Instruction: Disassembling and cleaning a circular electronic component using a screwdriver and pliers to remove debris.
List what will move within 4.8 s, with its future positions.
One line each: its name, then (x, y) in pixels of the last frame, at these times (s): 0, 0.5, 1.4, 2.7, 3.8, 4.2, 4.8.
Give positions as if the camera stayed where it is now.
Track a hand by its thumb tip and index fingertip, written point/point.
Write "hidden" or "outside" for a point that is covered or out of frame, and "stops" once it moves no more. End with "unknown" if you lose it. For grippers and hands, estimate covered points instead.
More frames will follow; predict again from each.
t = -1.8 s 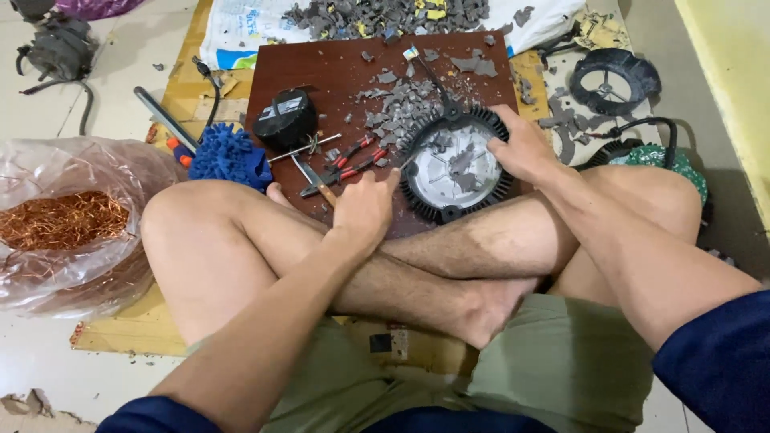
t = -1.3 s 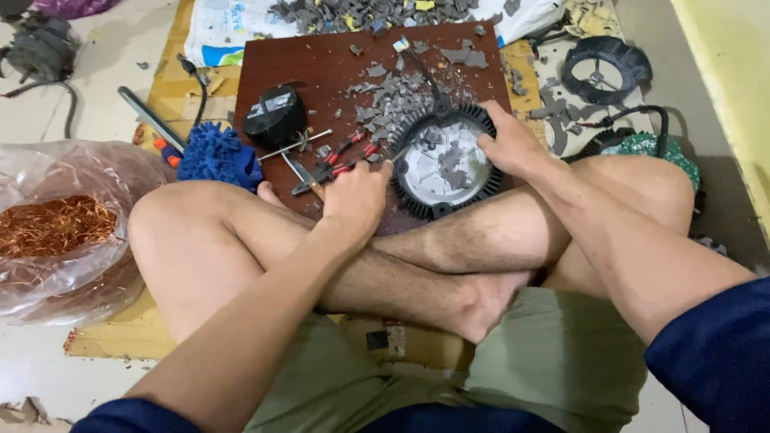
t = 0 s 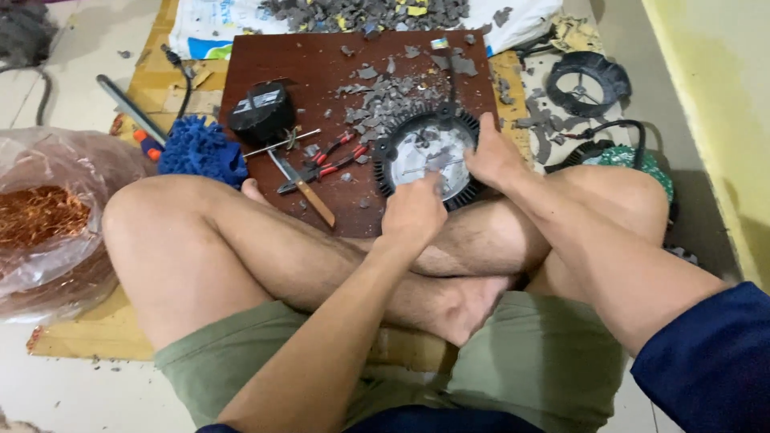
blue-handled flat screwdriver: (434, 176) (416, 163) (406, 170) (436, 169) (444, 168) (424, 163) (398, 174)
left hand: (433, 194)/(441, 184) (403, 186)/(417, 161) (404, 177)/(413, 167) (434, 169)/(440, 167) (436, 175)/(437, 166) (433, 185)/(430, 166) (393, 198)/(399, 175)
right hand: (469, 148)/(480, 127) (469, 149)/(481, 121) (467, 153)/(480, 129) (467, 158)/(484, 141) (457, 157)/(476, 140) (457, 161)/(476, 143) (460, 164)/(479, 146)

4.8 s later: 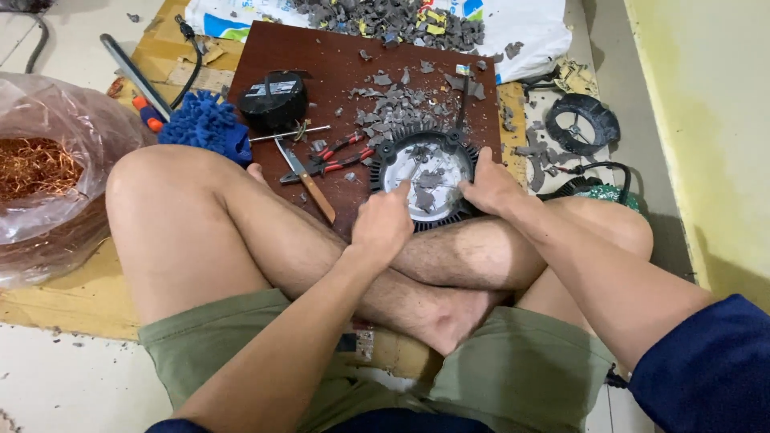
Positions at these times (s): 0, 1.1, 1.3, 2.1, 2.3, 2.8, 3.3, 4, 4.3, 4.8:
round black finned housing: (425, 178) (423, 181) (421, 182) (420, 179) (422, 179) (418, 182) (415, 179) (419, 179) (422, 179) (465, 103)
blue-handled flat screwdriver: (407, 183) (404, 182) (397, 185) (410, 184) (408, 183) (412, 182) (419, 196) (399, 203) (393, 212) (376, 174)
left hand: (399, 205)/(406, 184) (384, 195)/(403, 188) (383, 194)/(400, 178) (402, 199)/(413, 184) (403, 181)/(404, 174) (407, 192)/(408, 180) (415, 215)/(427, 206) (383, 219)/(399, 215) (389, 217)/(403, 217) (368, 185)/(376, 166)
right hand: (462, 182)/(481, 168) (463, 185)/(480, 164) (461, 185)/(478, 163) (460, 185)/(479, 163) (461, 184)/(479, 163) (459, 186)/(476, 162) (456, 185)/(475, 163) (464, 160)/(473, 160) (456, 188)/(466, 182) (497, 136)/(512, 97)

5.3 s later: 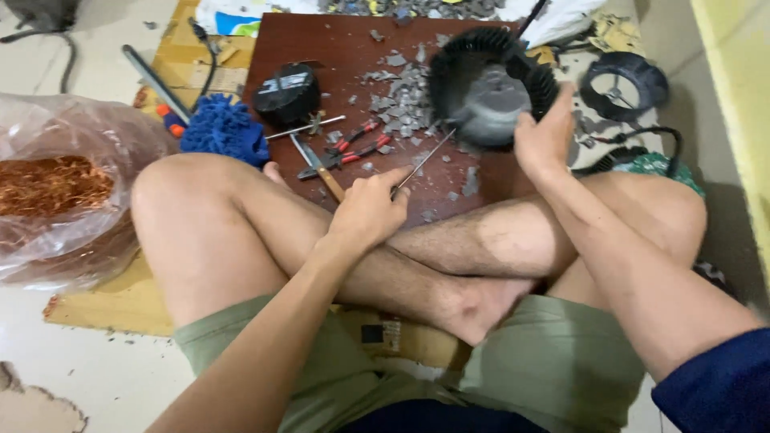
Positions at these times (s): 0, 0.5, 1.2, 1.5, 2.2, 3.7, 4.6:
round black finned housing: (491, 90) (474, 119) (467, 122) (470, 136) (474, 130) (468, 128) (451, 120)
blue-handled flat screwdriver: (408, 177) (412, 170) (453, 192) (456, 195) (469, 147) (461, 137) (401, 168)
left hand: (402, 195)/(409, 174) (410, 198)/(409, 194) (447, 220)/(457, 204) (443, 208)/(451, 204) (466, 160)/(473, 150) (457, 153)/(465, 142) (400, 182)/(402, 168)
right hand: (530, 119)/(560, 82) (497, 134)/(540, 106) (509, 130)/(532, 111) (495, 145)/(511, 147) (503, 114)/(511, 143) (514, 123)/(516, 141) (489, 145)/(484, 105)

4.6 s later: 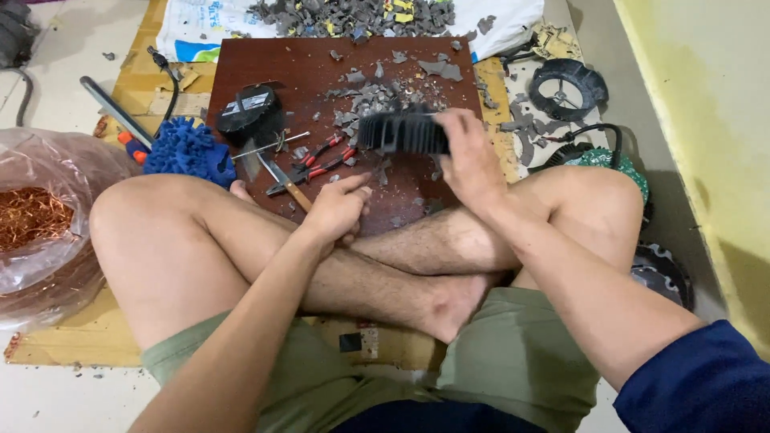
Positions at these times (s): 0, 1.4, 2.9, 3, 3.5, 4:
round black finned housing: (404, 132) (581, 78) (546, 128) stops
blue-handled flat screwdriver: (366, 180) (374, 189) (396, 212) (381, 195) (302, 144) (247, 156)
left hand: (365, 194)/(367, 181) (374, 200)/(376, 182) (383, 221)/(391, 217) (371, 202)/(376, 197) (328, 176)/(324, 164) (318, 167)/(308, 166)
right hand: (446, 154)/(437, 117) (586, 88)/(583, 89) (519, 139)/(520, 137) (514, 140)/(513, 139) (462, 131)/(458, 121) (411, 161)/(401, 142)

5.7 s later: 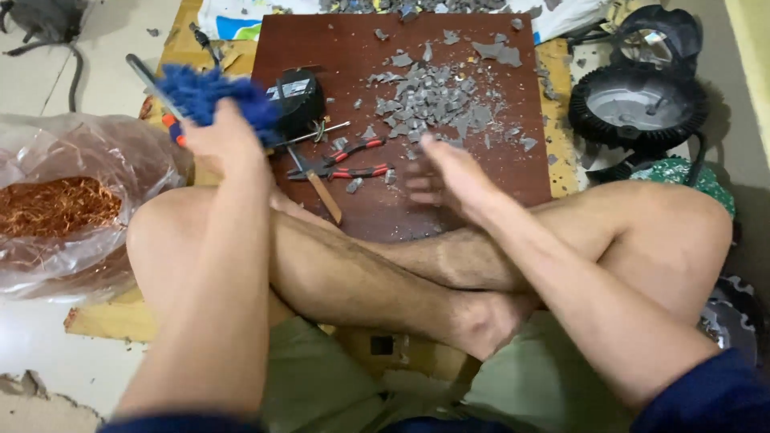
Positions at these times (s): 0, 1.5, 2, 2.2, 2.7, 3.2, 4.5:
blue-handled flat screwdriver: hidden (221, 101) (219, 146) (222, 148) (233, 150) (231, 145) (242, 150)
blue chenille duster: (217, 102) (295, 194) (336, 195) (361, 171) (370, 168) (357, 182) (407, 202)
red and black pliers: (339, 162) (225, 83) (188, 104) (192, 109) (198, 106) (199, 104) (219, 110)
wooden-handled knife: (314, 180) (314, 180) (314, 180) (314, 180) (289, 207) (260, 190) (260, 190)
left hand: (236, 114)/(218, 110) (248, 98)/(254, 115) (197, 92)/(230, 105) (195, 96)/(229, 106) (207, 101)/(237, 111) (209, 99)/(243, 110) (216, 100)/(248, 111)
right hand: (421, 134)/(411, 149) (315, 217)/(307, 216) (355, 200)/(336, 185) (333, 209)/(356, 163) (331, 196)/(334, 182) (371, 175)/(371, 165) (447, 191)/(412, 180)

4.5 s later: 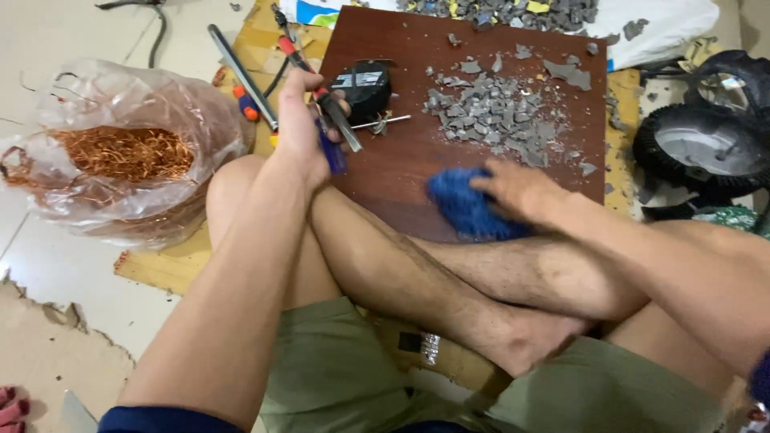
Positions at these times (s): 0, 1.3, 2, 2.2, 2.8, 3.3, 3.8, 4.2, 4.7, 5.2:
blue-handled flat screwdriver: (322, 127) (338, 141) (344, 149) (379, 177) (433, 168) hidden hidden hidden hidden (359, 148)
blue chenille duster: (475, 204) (456, 156) (539, 151) (563, 110) (564, 159) (397, 188) stops
red and black pliers: (314, 84) (342, 93) (357, 109) (404, 140) (444, 172) (392, 146) stops
black round motor core with label: (361, 89) (361, 89) (361, 89) (361, 89) (361, 89) (361, 89) (361, 89) (364, 84) (385, 78) (545, 122)
pile of gray debris chips: (496, 112) (491, 89) (506, 63) (516, 70) (544, 54) stops
left hand: (310, 74)/(336, 89) (338, 96)/(356, 114) (352, 106)/(363, 125) (403, 139)/(401, 160) (429, 187)/(406, 180) (394, 154)/(379, 161) (369, 121)/(354, 128) (347, 87)/(354, 115) (377, 91)/(359, 111) (503, 153)/(488, 159)
right hand: (505, 200)/(470, 184) (491, 179)/(466, 184) (534, 196)/(530, 196) (551, 151)/(547, 130) (524, 190)/(542, 162) (429, 174)/(442, 170) (394, 187)/(399, 200) (473, 183)/(470, 188) (486, 173)/(479, 179) (546, 124)/(537, 133)

